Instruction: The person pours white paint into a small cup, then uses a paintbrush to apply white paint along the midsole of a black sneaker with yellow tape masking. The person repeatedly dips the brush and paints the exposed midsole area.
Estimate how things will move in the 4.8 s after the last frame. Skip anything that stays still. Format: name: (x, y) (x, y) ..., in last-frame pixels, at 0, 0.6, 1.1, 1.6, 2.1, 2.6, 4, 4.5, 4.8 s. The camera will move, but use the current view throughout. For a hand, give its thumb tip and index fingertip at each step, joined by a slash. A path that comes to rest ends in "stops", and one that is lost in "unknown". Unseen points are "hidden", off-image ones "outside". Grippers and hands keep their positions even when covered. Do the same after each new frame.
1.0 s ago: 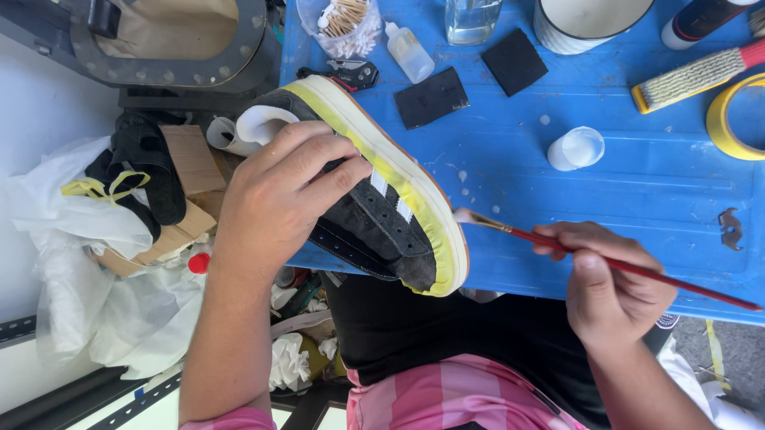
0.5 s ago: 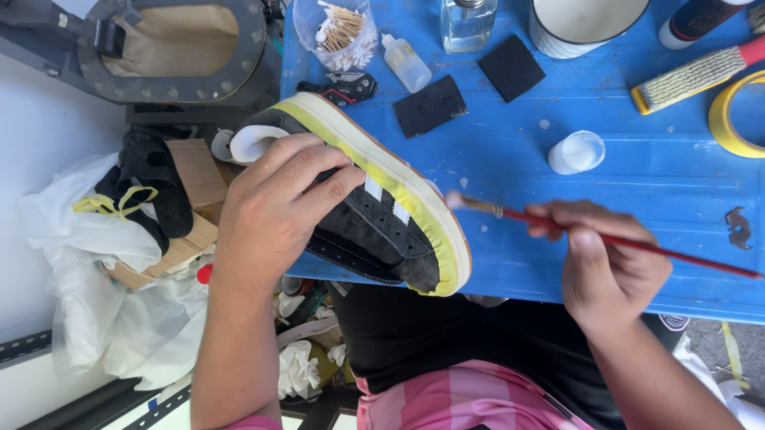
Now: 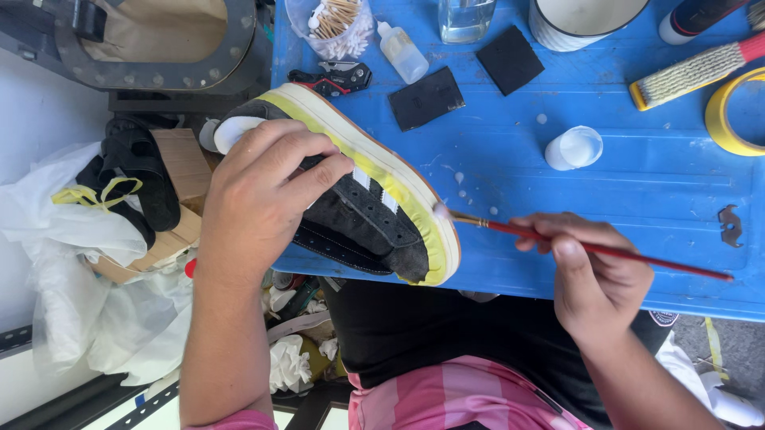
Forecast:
thin red-handled paintbrush: (583, 245) (615, 284) (607, 280) (600, 289) (723, 197) (714, 162) (616, 215) (611, 216) (601, 220)
left hand: (324, 182)/(344, 160) (323, 185)/(344, 160) (316, 180)/(336, 158) (305, 174)/(332, 144) (282, 183)/(310, 152) (294, 174)/(313, 151) stops
right hand: (564, 242)/(549, 232) (596, 275)/(586, 255) (566, 260)/(573, 250) (568, 281)/(573, 270) (670, 179)/(701, 181) (734, 162)/(727, 172) (606, 204)/(622, 201) (590, 217)/(607, 217) (582, 224)/(596, 216)

